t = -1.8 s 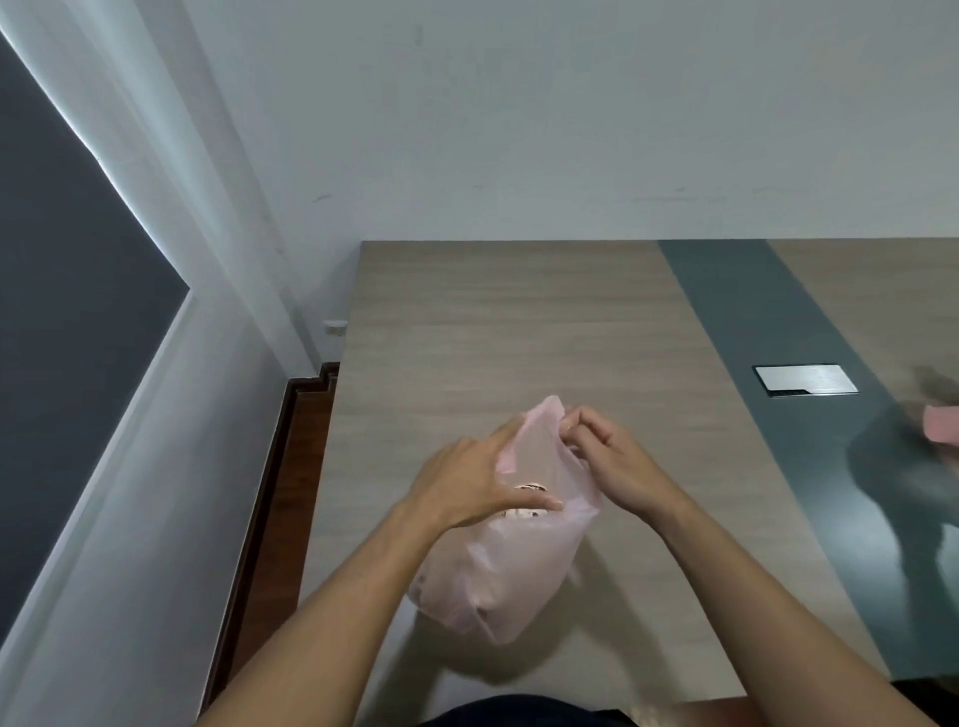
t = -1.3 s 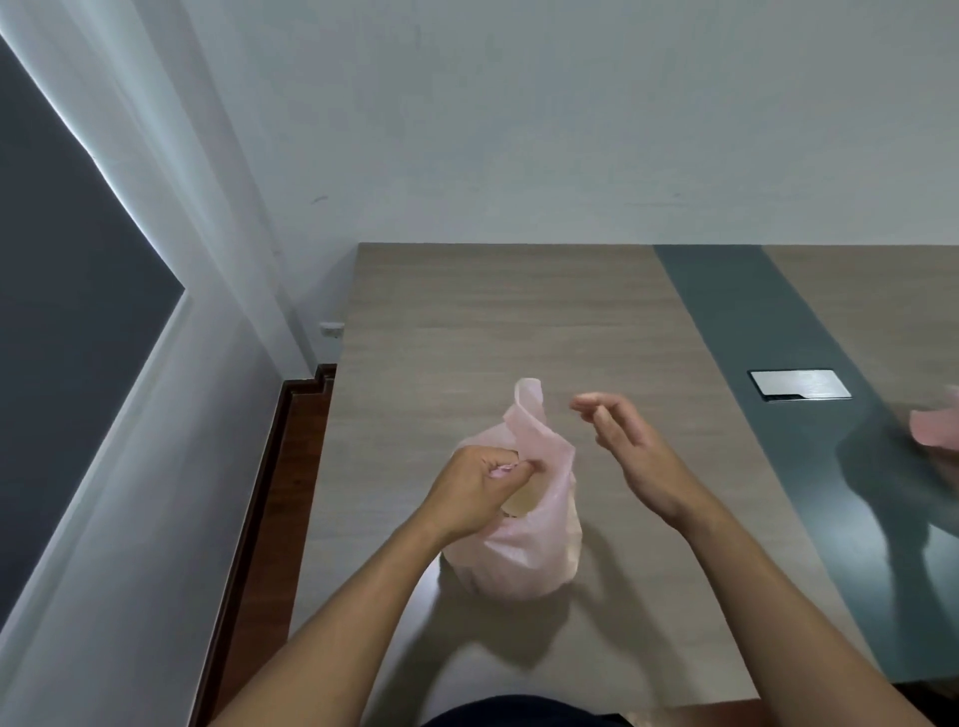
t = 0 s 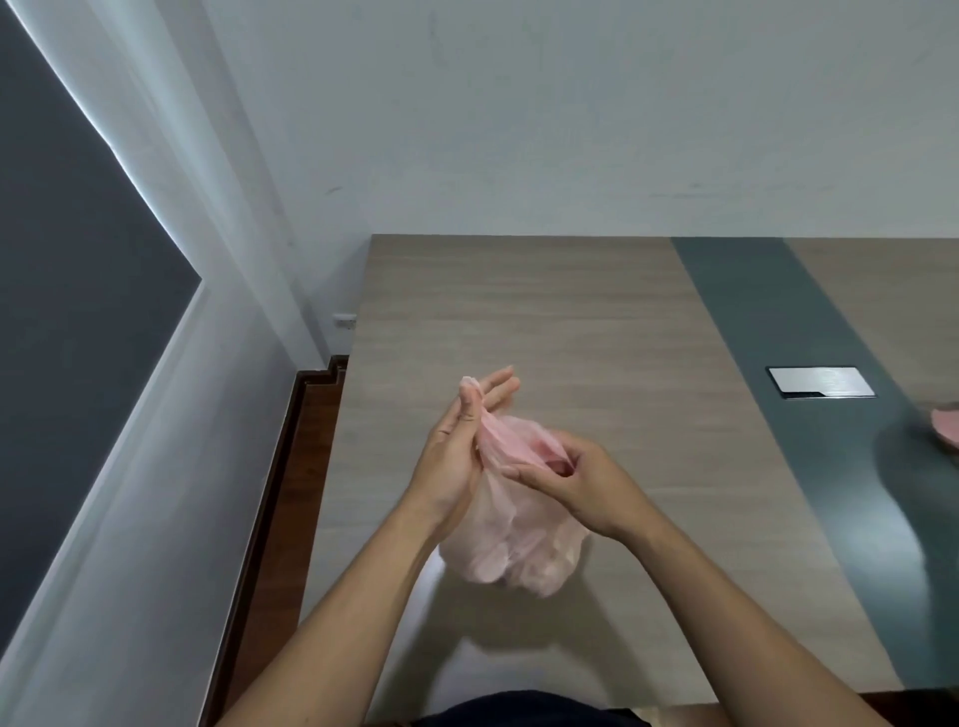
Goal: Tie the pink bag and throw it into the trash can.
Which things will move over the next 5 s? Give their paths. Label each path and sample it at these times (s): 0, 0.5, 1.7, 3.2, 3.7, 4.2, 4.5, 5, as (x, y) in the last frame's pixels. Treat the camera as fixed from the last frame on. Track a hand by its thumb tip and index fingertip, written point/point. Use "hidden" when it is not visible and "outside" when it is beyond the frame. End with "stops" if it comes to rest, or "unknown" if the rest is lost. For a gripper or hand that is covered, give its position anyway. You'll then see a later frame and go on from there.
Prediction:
pink plastic bag: (515, 517) (507, 514) (499, 551) (485, 578) (501, 563) (491, 534) (495, 504) (495, 538)
left hand: (468, 383)/(506, 375) (439, 395)/(484, 404) (477, 432)/(491, 427) (480, 442)/(462, 481) (471, 454)/(490, 485) (436, 453)/(443, 486) (403, 457)/(412, 485) (455, 428)/(466, 453)
right hand: (511, 468)/(506, 449) (530, 425)/(517, 446) (484, 452)/(491, 462) (497, 529)/(510, 516) (503, 473)/(493, 485) (535, 466)/(546, 495) (557, 473)/(569, 506) (527, 423)/(503, 459)

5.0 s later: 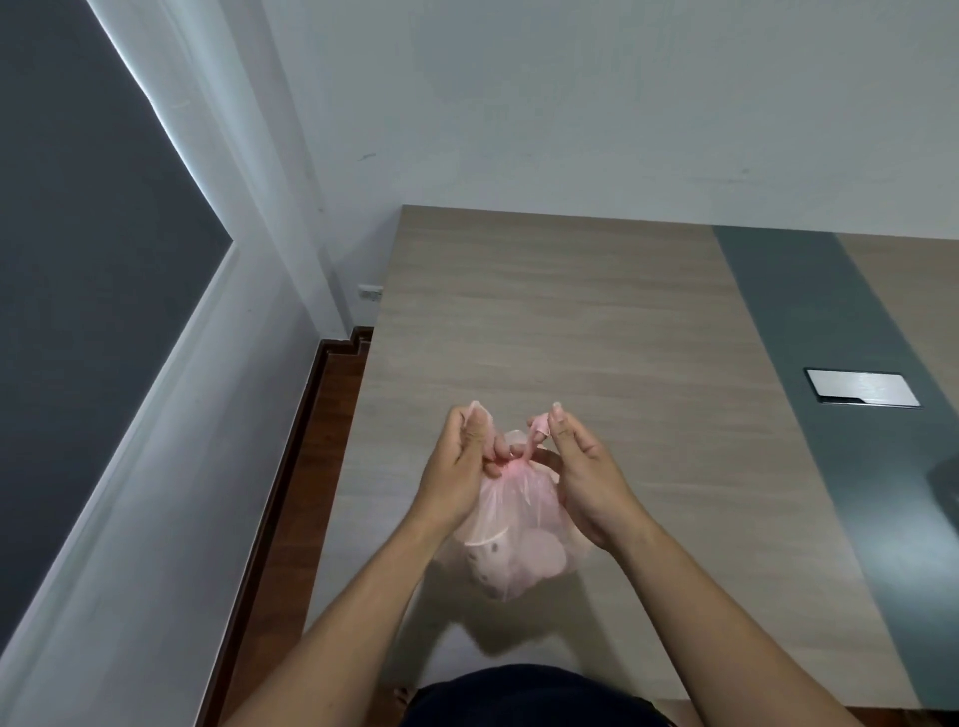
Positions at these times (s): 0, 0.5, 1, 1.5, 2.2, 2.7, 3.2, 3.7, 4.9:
pink plastic bag: (515, 522) (520, 525) (516, 535) (515, 537) (518, 505) (518, 507) (521, 534) (520, 549) (518, 538)
left hand: (481, 408)/(490, 433) (523, 446)/(516, 454) (502, 447)/(504, 441) (467, 406)/(500, 422) (510, 435)/(512, 440) (505, 429)/(501, 432) (516, 437)/(501, 454) (526, 472)/(505, 475) (504, 458)/(493, 465)
right hand: (556, 408)/(528, 443) (544, 441)/(527, 443) (532, 457)/(528, 463) (536, 460)/(530, 466) (535, 443)/(523, 449) (553, 431)/(543, 455) (529, 457)/(512, 450) (546, 444)/(559, 473) (527, 438)/(524, 492)

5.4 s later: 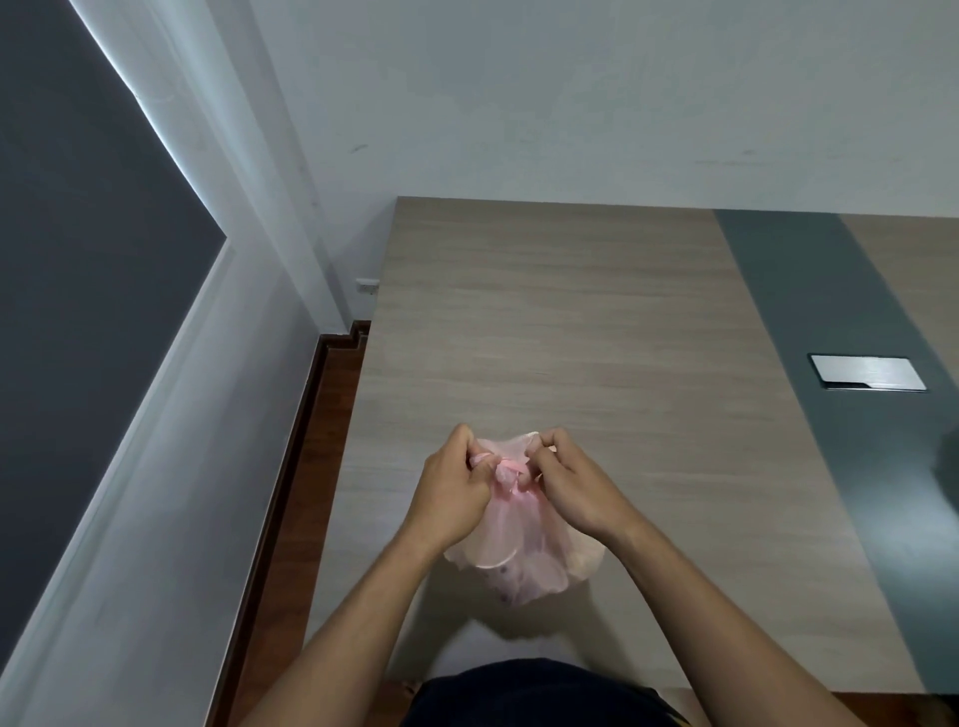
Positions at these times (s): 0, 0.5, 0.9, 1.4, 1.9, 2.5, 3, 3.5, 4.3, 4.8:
pink plastic bag: (518, 532) (503, 526) (504, 520) (499, 530) (500, 531) (491, 664) outside outside outside outside
left hand: (488, 452)/(477, 466) (488, 465)/(487, 473) (471, 472)/(463, 484) (476, 505)/(468, 488) (495, 569)/(501, 543) (474, 717)/(478, 715) outside outside outside outside
right hand: (534, 448)/(528, 455) (507, 469)/(511, 470) (535, 473)/(538, 483) (532, 500)/(525, 488) (512, 556)/(515, 553) (509, 691)/(503, 687) outside outside outside outside

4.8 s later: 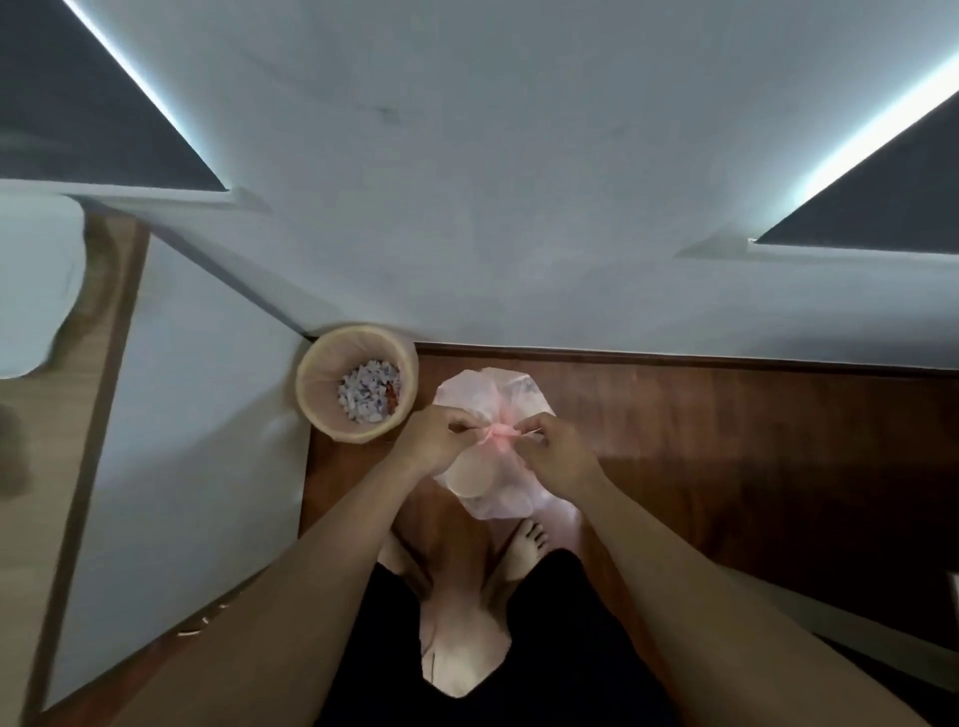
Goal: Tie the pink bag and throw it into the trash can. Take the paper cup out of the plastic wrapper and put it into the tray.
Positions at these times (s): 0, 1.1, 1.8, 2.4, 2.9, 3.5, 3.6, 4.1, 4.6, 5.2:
pink plastic bag: (494, 444) (450, 397) stops
left hand: (483, 434)/(486, 429) (440, 423)/(446, 420) (269, 560)/(296, 553) outside outside outside outside outside outside outside
right hand: (516, 438)/(515, 435) (486, 419)/(480, 405) (410, 465)/(406, 443) (78, 645)/(77, 625) outside outside outside outside outside outside

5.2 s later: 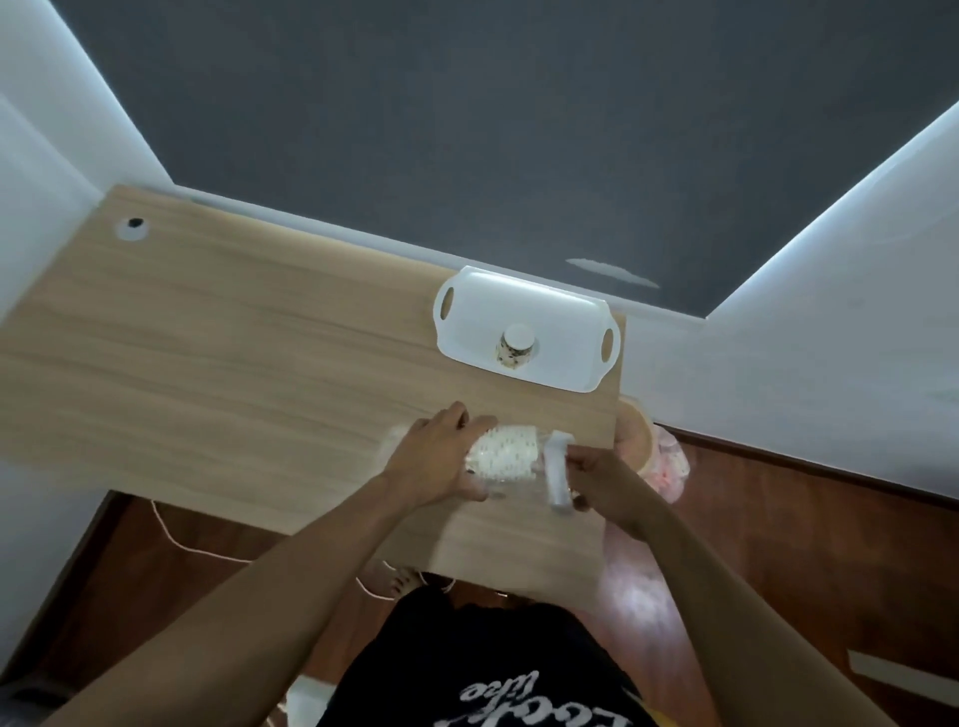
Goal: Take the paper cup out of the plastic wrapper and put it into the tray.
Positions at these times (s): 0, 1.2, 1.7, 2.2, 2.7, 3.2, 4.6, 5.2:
clear plastic wrapper: (491, 460) (488, 414) (458, 409) (430, 408) (470, 373) (453, 372) (493, 399) (526, 419)
stack of patterned paper cups: (515, 453) (502, 405) (517, 408) (529, 375) (519, 369) (527, 325) (520, 336) (520, 336)
stack of patterned paper cups: (482, 453) (423, 449) (423, 444) (423, 440) (468, 415) (457, 406) (475, 407) (508, 418)
left hand: (486, 498)/(490, 421) (475, 442)/(476, 403) (452, 442)/(451, 383) (458, 389)/(440, 384) (494, 350)/(479, 354) (472, 363)/(461, 345) (488, 437)/(502, 378) (517, 463)/(530, 359)
right hand: (576, 479)/(562, 490) (549, 424)/(533, 412) (545, 418)/(543, 418) (556, 379)/(548, 381) (508, 406)/(518, 367) (501, 343)/(533, 324) (544, 422)/(501, 397) (520, 431)/(529, 441)

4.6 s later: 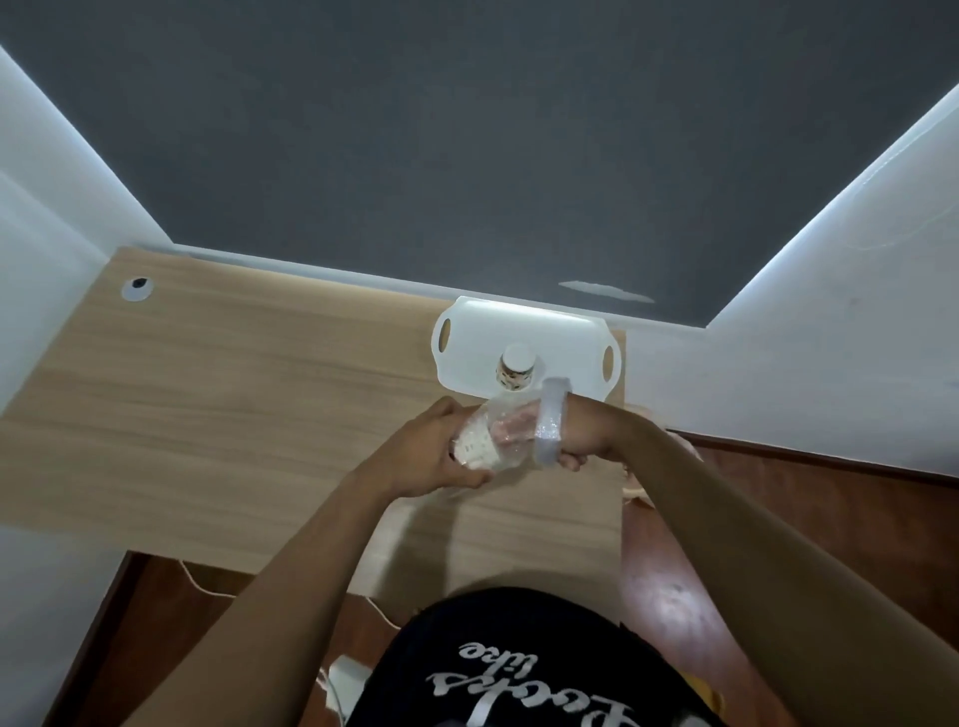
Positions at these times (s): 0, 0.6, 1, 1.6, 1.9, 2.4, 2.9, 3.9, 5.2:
clear plastic wrapper: (494, 436) (532, 458) (506, 435) (406, 408) (457, 374) (498, 340) (495, 344) (511, 369) (728, 445)
stack of patterned paper cups: (477, 445) (516, 459) (538, 436) (588, 363) (575, 353) (537, 351) (551, 334) hidden (561, 353)
left hand: (489, 480)/(499, 418) (520, 507)/(526, 397) (478, 477)/(481, 439) (401, 409)/(407, 428) (464, 365)/(481, 360) (500, 342)/(513, 336) (493, 345)/(498, 336) (490, 327)/(510, 314) (727, 426)/(716, 444)
right hand: (544, 460)/(499, 439) (519, 475)/(530, 482) (586, 439)/(590, 455) (619, 367)/(615, 386) (614, 349)/(595, 356) (565, 341)/(575, 316) (530, 333)/(543, 310) (539, 380)/(522, 397) (732, 437)/(722, 435)

